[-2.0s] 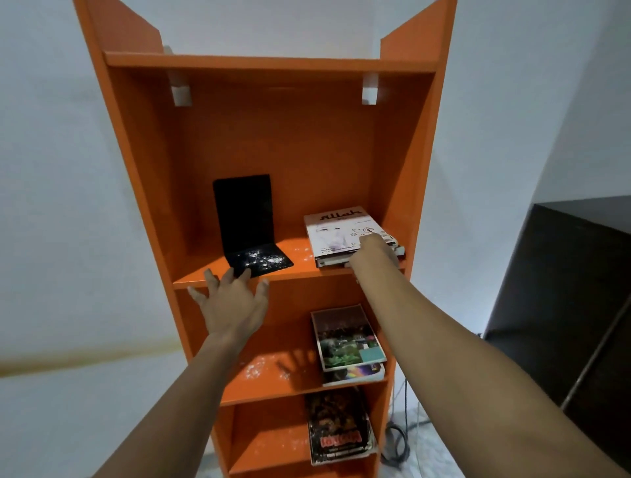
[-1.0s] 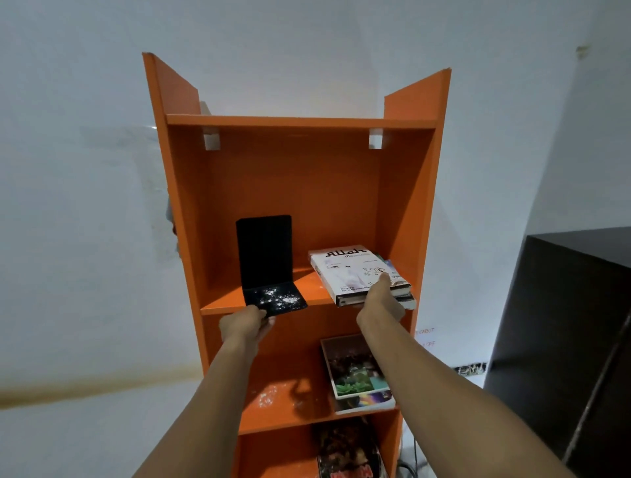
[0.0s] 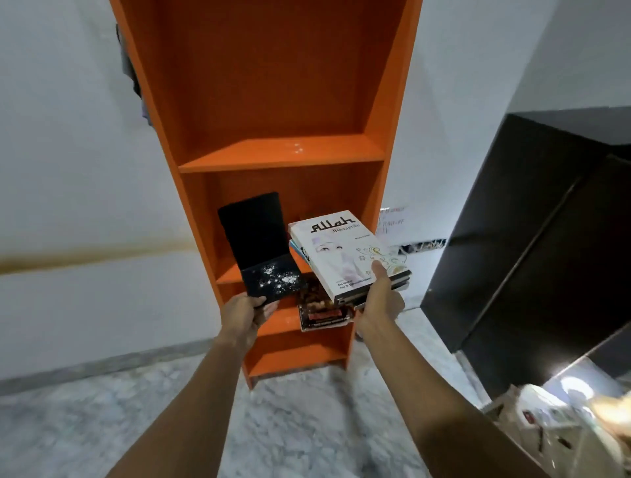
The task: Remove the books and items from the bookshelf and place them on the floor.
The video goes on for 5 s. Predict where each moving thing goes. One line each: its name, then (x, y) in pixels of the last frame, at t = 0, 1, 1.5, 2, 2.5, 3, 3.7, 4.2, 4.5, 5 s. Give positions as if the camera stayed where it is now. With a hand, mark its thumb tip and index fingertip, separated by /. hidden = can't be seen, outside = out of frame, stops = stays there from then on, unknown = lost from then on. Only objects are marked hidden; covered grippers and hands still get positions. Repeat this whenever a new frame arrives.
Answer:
black metal bookend: (260, 248) (282, 404) (282, 420) stops
book stack with white Allah cover: (346, 254) (328, 394) (325, 413) (324, 413) (324, 413) (324, 413) (324, 413) (324, 413) (324, 413) hidden
worn dark Misteri magazine: (321, 309) (321, 309) (321, 309) (321, 309) (321, 304) (309, 300) (295, 300) (291, 314) (297, 341) (292, 388)
book stack with blue and green garden cover: (328, 234) (328, 234) (328, 234) (328, 234) (328, 234) (328, 234) (328, 243) (336, 276) (350, 334) (338, 392)
left hand: (265, 303)/(268, 292) (280, 438)/(277, 433) (283, 442)/(280, 452) (301, 402)/(302, 402) (305, 324)/(306, 330) (306, 312)/(309, 313) (291, 311)/(292, 311) (287, 333)/(287, 330) (295, 366)/(292, 358) (292, 415)/(290, 405)
right hand: (366, 264)/(368, 276) (328, 403)/(332, 407) (328, 428)/(332, 442) (321, 377)/(323, 379) (322, 321)/(325, 326) (330, 297)/(331, 307) (327, 252)/(333, 261) (335, 290)/(339, 295) (354, 356)/(353, 353) (339, 406)/(342, 407)

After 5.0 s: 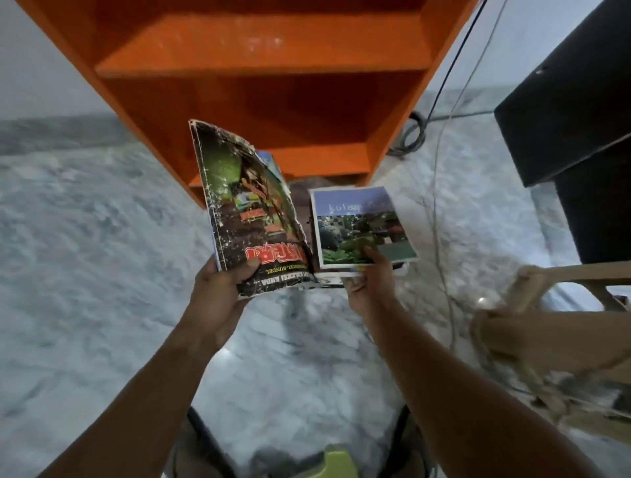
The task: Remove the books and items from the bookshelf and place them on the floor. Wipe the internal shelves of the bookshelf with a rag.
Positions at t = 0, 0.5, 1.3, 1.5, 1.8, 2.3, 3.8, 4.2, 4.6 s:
worn dark Misteri magazine: (251, 212) (280, 240) (324, 251) (326, 249) (326, 249) hidden hidden hidden hidden
book stack with blue and green garden cover: (361, 228) (347, 244) hidden hidden hidden hidden hidden hidden hidden
left hand: (257, 265)/(254, 244) (280, 271)/(279, 251) (313, 282)/(301, 284) (315, 272)/(306, 256) (226, 77)/(223, 37) unknown
right hand: (355, 250)/(357, 251) (331, 283)/(330, 284) (359, 291)/(344, 292) (340, 276)/(337, 278) (269, 102)/(282, 132) unknown

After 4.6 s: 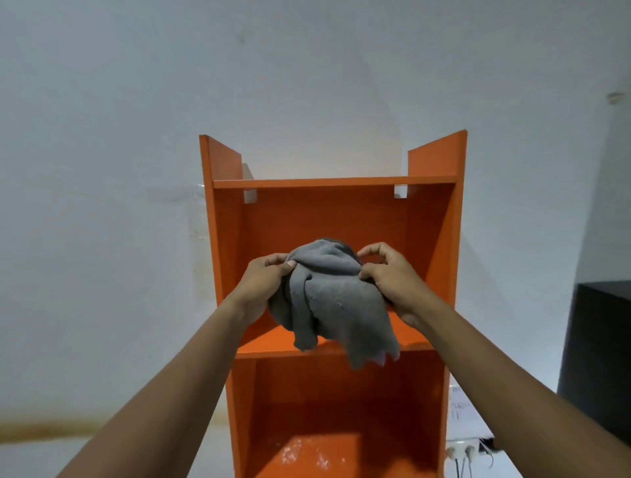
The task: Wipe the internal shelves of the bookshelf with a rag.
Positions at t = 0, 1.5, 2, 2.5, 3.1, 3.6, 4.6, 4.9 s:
gray and purple rag: (332, 298) (402, 313) (382, 300) (328, 326) (341, 302) (296, 306) (252, 353) (287, 349)
left hand: (293, 262)/(300, 266) (337, 312)/(324, 308) (317, 308)/(303, 302) (313, 299)/(307, 299) (272, 327)/(271, 329) (268, 331)/(266, 343) (239, 374)/(233, 340) (272, 362)/(267, 330)
right hand: (360, 275)/(355, 262) (393, 326)/(399, 312) (370, 308)/(377, 315) (329, 333)/(322, 323) (341, 298)/(340, 280) (288, 304)/(294, 312) (248, 349)/(240, 337) (286, 348)/(281, 333)

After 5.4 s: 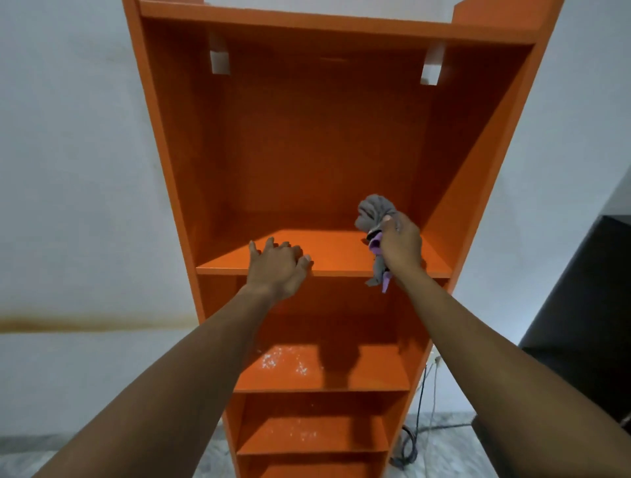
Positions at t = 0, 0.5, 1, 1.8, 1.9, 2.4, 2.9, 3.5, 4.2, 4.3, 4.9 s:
gray and purple rag: (376, 233) (387, 225) (309, 226) (374, 230) (400, 208) (401, 213) (355, 232) (220, 255) (367, 364) (371, 360) (349, 332)
left hand: (305, 255)/(298, 259) (293, 245)/(292, 240) (286, 237)/(282, 233) (331, 243)/(326, 240) (343, 246)/(338, 246) (341, 242)/(338, 243) (321, 233)/(319, 222) (202, 296)/(201, 270) (309, 364)/(301, 340) (315, 361)/(306, 341) (293, 350)/(287, 339)
right hand: (388, 217)/(378, 227) (389, 228)/(390, 241) (306, 226)/(307, 231) (383, 222)/(377, 218) (404, 212)/(403, 213) (389, 225)/(391, 223) (354, 232)/(348, 228) (216, 256)/(208, 255) (372, 335)/(365, 332) (377, 341)/(376, 343) (348, 335)/(352, 326)

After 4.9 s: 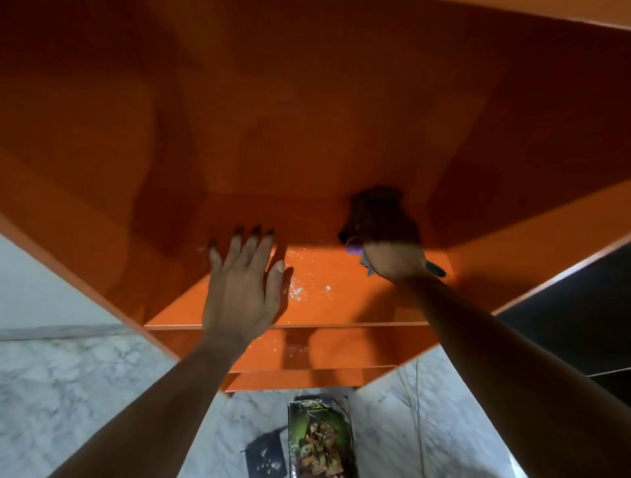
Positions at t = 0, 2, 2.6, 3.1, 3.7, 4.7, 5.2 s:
gray and purple rag: (369, 229) (201, 226) (180, 314) (191, 345) (360, 347) (216, 298) (168, 347)
left hand: (276, 260)/(266, 238) (163, 329)/(172, 303) (111, 340)/(130, 301) (129, 396)/(127, 318) (238, 366)/(214, 328) (164, 355)/(119, 315) (115, 393)/(148, 357)
right hand: (369, 234)/(374, 220) (195, 221)/(198, 200) (156, 302)/(179, 299) (176, 351)/(154, 335) (357, 337)/(351, 314) (200, 295)/(205, 289) (156, 348)/(131, 328)

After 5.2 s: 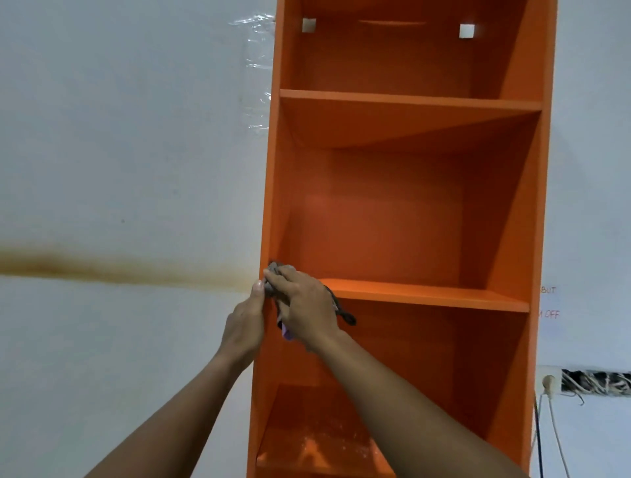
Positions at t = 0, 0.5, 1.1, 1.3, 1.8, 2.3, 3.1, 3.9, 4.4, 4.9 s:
gray and purple rag: (280, 299) (373, 298) (488, 380) (478, 432) (447, 435) (408, 419) (444, 447) outside (375, 441) (337, 413)
left hand: (260, 279)/(278, 276) (358, 318)/(341, 294) (448, 394)/(423, 352) (429, 427)/(407, 390) (375, 417)/(362, 408) (366, 416)/(353, 402) (363, 413)/(352, 406) (311, 436)/(300, 415) (275, 420)/(252, 414) (260, 420)/(258, 420)
right hand: (275, 292)/(267, 270) (387, 340)/(366, 308) (502, 355)/(500, 334) (492, 396)/(472, 383) (438, 426)/(444, 437) (396, 408)/(390, 396) (446, 421)/(442, 406) (325, 458)/(312, 439) (377, 414)/(375, 395) (325, 395)/(320, 393)

